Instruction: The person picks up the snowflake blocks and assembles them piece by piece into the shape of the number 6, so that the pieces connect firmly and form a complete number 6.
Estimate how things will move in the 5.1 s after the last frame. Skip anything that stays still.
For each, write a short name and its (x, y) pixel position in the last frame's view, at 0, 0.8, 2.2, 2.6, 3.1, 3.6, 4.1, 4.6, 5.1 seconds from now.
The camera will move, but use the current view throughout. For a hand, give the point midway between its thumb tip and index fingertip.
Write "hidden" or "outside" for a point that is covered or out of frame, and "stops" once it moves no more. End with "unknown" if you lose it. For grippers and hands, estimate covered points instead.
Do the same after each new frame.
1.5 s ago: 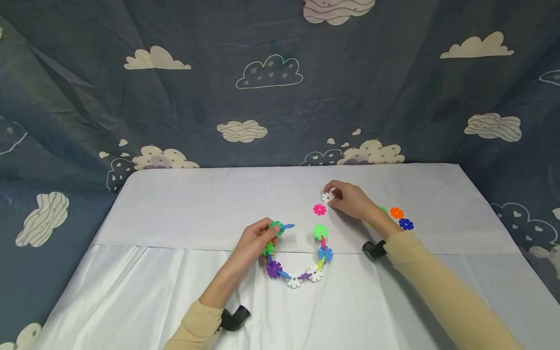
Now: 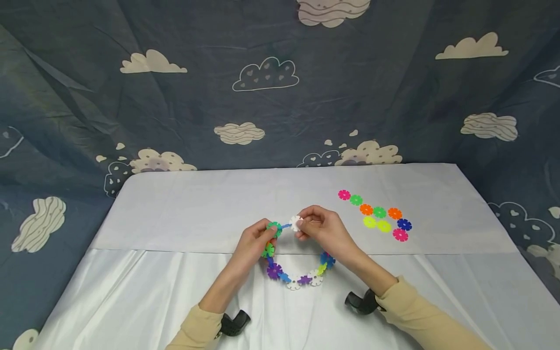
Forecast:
white snowflake block: (296, 224) (293, 223) (283, 229) (282, 228) (280, 226) stops
pink snowflake block: hidden hidden (328, 211) (328, 208) (295, 225) (289, 226) stops
right hand: (306, 221) (300, 222) (331, 212) (334, 209) (306, 228) (300, 231) (302, 226) (311, 228) (310, 225)

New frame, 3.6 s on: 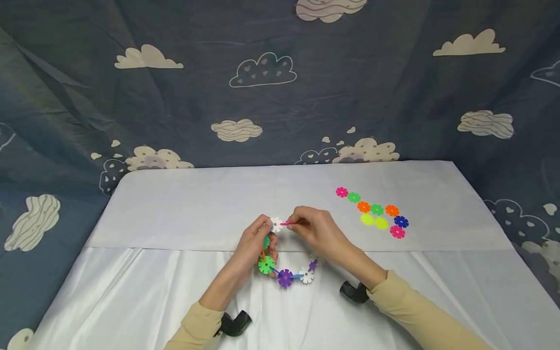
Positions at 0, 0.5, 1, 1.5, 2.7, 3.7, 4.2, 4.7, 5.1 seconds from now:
multicolored snowflake block assembly: (289, 257) (291, 256) (291, 256) (290, 256) (291, 256) (291, 260) (291, 257) (289, 245) (289, 243)
right hand: (298, 229) (300, 224) (309, 226) (308, 223) (307, 223) (308, 229) (346, 227) (403, 226) (400, 231)

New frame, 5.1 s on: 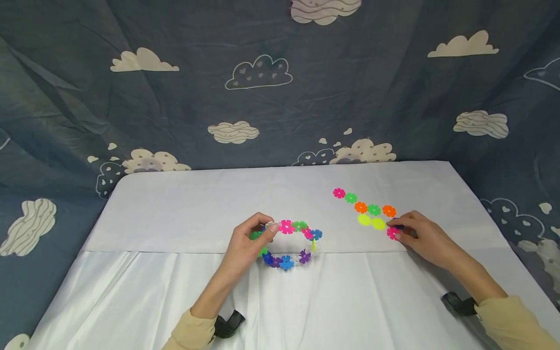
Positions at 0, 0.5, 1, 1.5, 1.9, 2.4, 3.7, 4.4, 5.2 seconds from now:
white snowflake block: (272, 226) (273, 225) (276, 226) (280, 227) (283, 230) (287, 233) (275, 225) (276, 225) (280, 229)
pink snowflake block: (393, 232) (393, 235) (354, 222) (309, 222) (298, 229) (299, 231) (287, 222) (288, 225) (292, 228)
dark blue snowflake block: (397, 222) (397, 222) (397, 222) (397, 222) (397, 222) (397, 222) hidden (398, 224) (354, 217)
left hand: (285, 225) (288, 226) (289, 227) (292, 228) (296, 233) (297, 236) (287, 225) (289, 227) (292, 231)
right hand: (397, 231) (397, 234) (363, 220) (316, 219) (306, 224) (305, 229) (370, 217) (404, 223) (362, 215)

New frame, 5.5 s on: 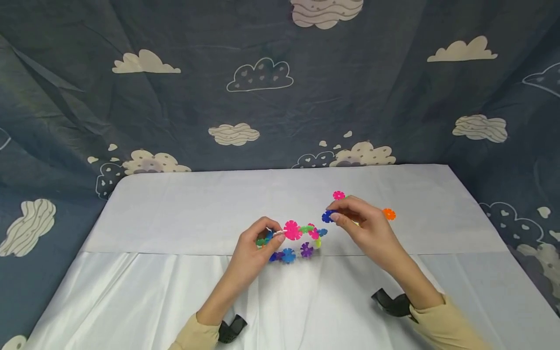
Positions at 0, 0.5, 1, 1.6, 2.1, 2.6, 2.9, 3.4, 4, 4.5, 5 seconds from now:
multicolored snowflake block assembly: (291, 242) (291, 242) (292, 243) (292, 243) (290, 242) (290, 251) (287, 249) (280, 250) (281, 250) (281, 250) (283, 263)
white snowflake block: (279, 231) (280, 229) (280, 229) (280, 231) (276, 233) (272, 234) (268, 231) (265, 235) (262, 239) (261, 237) (265, 243)
pink snowflake block: hidden hidden hidden hidden hidden (284, 231) (280, 229) (274, 229) (273, 230) (273, 229) (276, 237)
pink snowflake block: (292, 229) (293, 229) (294, 229) (292, 231) (286, 226) (280, 224) (274, 223) (269, 228) (266, 227) (263, 226) (268, 233)
dark blue snowflake block: (328, 216) (302, 220) (299, 219) (294, 222) (291, 214) (287, 213) (280, 211) (271, 215) (268, 215) (266, 212) (273, 220)
yellow snowflake block: (379, 226) (379, 226) (379, 226) (379, 226) (379, 226) (379, 226) (382, 224) (380, 226) (336, 213) (300, 205) (286, 205)
left hand: (292, 234) (293, 232) (294, 232) (293, 234) (287, 229) (285, 222) (281, 220) (278, 219) (275, 218) (273, 216) (279, 222)
right hand: (337, 216) (311, 220) (308, 220) (303, 222) (332, 212) (384, 218) (387, 222) (384, 226) (342, 214) (307, 204) (294, 203)

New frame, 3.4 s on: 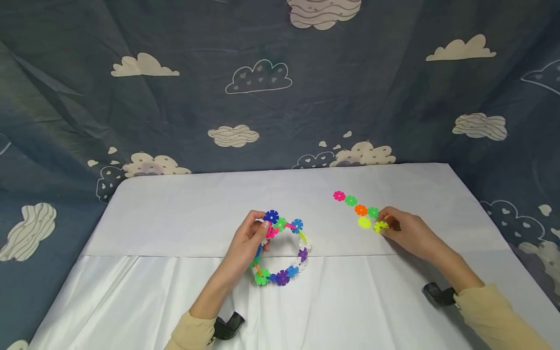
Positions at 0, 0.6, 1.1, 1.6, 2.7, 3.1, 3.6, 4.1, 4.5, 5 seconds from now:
multicolored snowflake block assembly: (281, 251) (281, 251) (282, 251) (284, 264) (284, 268) stops
white snowflake block: (266, 236) (263, 240) (262, 239) (265, 245) (265, 249) stops
pink snowflake block: (274, 230) (273, 231) (273, 230) (277, 239) (274, 244) stops
pink snowflake block: (270, 229) (266, 229) (263, 227) (269, 234) (268, 240) stops
dark blue snowflake block: (271, 217) (268, 216) (266, 213) (273, 221) (274, 228) stops
yellow snowflake block: (381, 227) (336, 214) (299, 206) (286, 206) (278, 219) stops
yellow snowflake block: (365, 223) (365, 223) (365, 223) (365, 223) (365, 223) (365, 223) (365, 223) (364, 223) (363, 224) (348, 223)
right hand: (385, 226) (342, 214) (307, 204) (294, 204) (287, 222) (305, 218) (357, 220) (373, 223) (368, 224) (354, 222)

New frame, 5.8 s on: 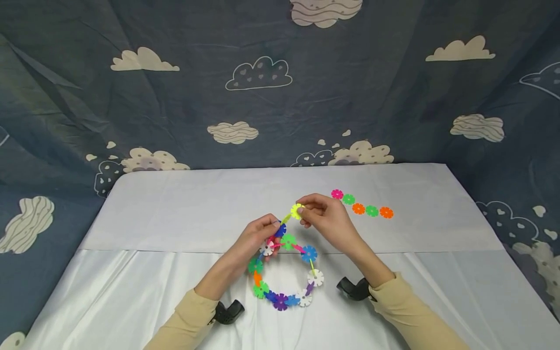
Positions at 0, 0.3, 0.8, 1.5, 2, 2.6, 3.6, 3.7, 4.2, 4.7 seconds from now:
yellow snowflake block: (286, 219) (287, 221) (286, 224) (281, 222) (275, 221) stops
yellow snowflake block: (297, 211) (295, 212) (293, 215) (287, 212) (280, 211) stops
green snowflake block: (348, 199) (348, 199) (348, 199) (348, 199) (348, 199) (348, 199) (340, 202) (336, 202) (310, 205) (293, 209)
left hand: (289, 228) (289, 229) (289, 230) (291, 218) (285, 216) stops
right hand: (305, 208) (301, 209) (298, 212) (296, 209) (342, 199) (361, 194) (347, 201) (344, 201) (318, 205) (302, 212)

